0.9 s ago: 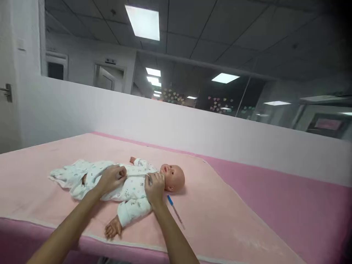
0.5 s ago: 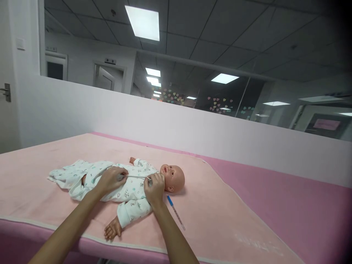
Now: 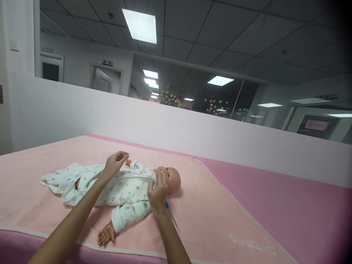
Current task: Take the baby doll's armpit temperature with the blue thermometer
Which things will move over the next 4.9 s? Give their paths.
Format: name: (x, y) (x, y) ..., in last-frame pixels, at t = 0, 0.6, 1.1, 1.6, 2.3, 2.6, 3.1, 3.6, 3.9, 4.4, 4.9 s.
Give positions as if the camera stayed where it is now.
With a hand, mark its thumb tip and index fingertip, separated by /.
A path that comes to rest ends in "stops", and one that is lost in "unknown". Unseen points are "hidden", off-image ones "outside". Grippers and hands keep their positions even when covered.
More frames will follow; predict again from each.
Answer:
left hand: (129, 156)/(129, 156) (142, 166)/(142, 173) (141, 165)/(142, 170) (136, 163)/(138, 160) (136, 167)/(138, 163) (136, 171)/(135, 166) stops
right hand: (155, 181)/(153, 170) (188, 222)/(184, 227) (149, 177)/(148, 176) (147, 176)/(145, 177) (145, 179)/(144, 177) (145, 178)/(144, 176) (160, 167)/(156, 166) (175, 167)/(172, 175) (172, 171)/(171, 163) (172, 169)/(167, 170) (172, 170)/(167, 170)

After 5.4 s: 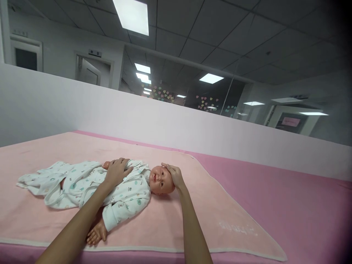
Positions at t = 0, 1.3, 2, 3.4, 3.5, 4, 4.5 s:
blue-capped thermometer: hidden hidden hidden (144, 165) (146, 166) (176, 210) (176, 212)
left hand: (132, 166)/(130, 161) (137, 176)/(137, 173) (134, 164)/(135, 165) (133, 163)/(134, 164) (136, 165)/(137, 165) (141, 176)/(147, 170) (139, 176)/(143, 173)
right hand: (166, 164)/(162, 164) (169, 163)/(165, 164) (141, 171)/(138, 171) (157, 165)/(156, 163) (157, 165)/(155, 162) (183, 213)/(178, 208) (144, 173)/(138, 172)

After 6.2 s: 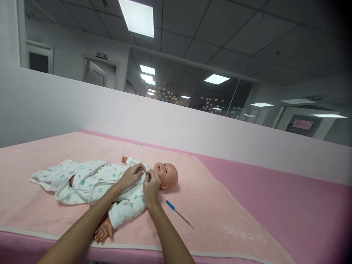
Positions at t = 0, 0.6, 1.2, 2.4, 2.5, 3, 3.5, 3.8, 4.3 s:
left hand: (144, 172)/(146, 171) (134, 174)/(138, 170) (130, 175)/(138, 170) (132, 175)/(135, 173) (132, 175)/(136, 173) (132, 173)/(135, 175) (130, 176)/(132, 173) (118, 179)/(122, 176) (119, 177)/(120, 175)
right hand: (149, 174)/(145, 174) (138, 174)/(136, 173) (139, 173)/(138, 175) (139, 173)/(137, 175) (139, 173)/(137, 174) (139, 173)/(137, 175) (138, 173)/(134, 171) (117, 177)/(113, 175) (121, 174)/(119, 175)

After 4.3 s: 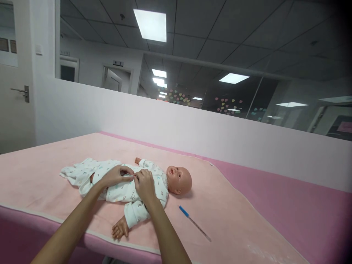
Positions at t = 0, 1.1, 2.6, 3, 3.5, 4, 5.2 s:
blue-capped thermometer: (195, 223) (195, 223) (195, 223) (195, 223) (195, 223) (195, 223) (156, 181)
left hand: (133, 178)/(134, 176) (132, 179)/(136, 176) (133, 178)/(132, 178) (131, 175)/(132, 176) (131, 174)/(132, 176) (129, 176)/(131, 178) (149, 181)/(151, 182)
right hand: (135, 175)/(133, 176) (137, 176)/(134, 172) (137, 176)/(134, 173) (134, 176)/(134, 174) (132, 179)/(133, 176) (132, 178)/(133, 172) (162, 177)/(157, 182)

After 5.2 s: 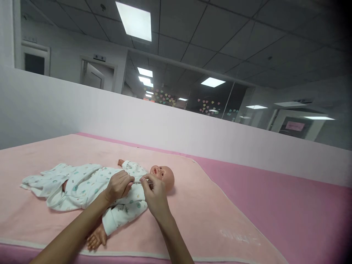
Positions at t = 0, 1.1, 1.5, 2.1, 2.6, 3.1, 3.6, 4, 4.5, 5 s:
blue-capped thermometer: (139, 182) (164, 177) (173, 212) (170, 213) (167, 213) stops
left hand: (131, 182)/(134, 183) (124, 165)/(127, 164) (135, 171)/(135, 173) (141, 178)/(143, 178) (139, 177)/(141, 178) (142, 175)/(143, 175) (130, 178)/(136, 178) (127, 180)/(130, 178) (128, 174)/(130, 175) (129, 177)/(130, 179)
right hand: (144, 177)/(139, 183) (162, 168)/(173, 189) (176, 206)/(179, 218) (149, 177)/(144, 178) (145, 181)/(139, 174) (144, 179)/(139, 170) (145, 180)/(139, 174) (145, 181)/(139, 176) (145, 181)/(139, 177) (144, 182)/(138, 180)

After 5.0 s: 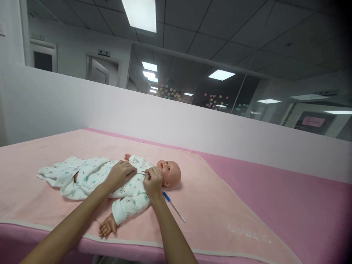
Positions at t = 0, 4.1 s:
left hand: (136, 171)/(137, 173) (157, 148)/(160, 117)
right hand: (151, 176)/(144, 174) (143, 174)/(140, 171)

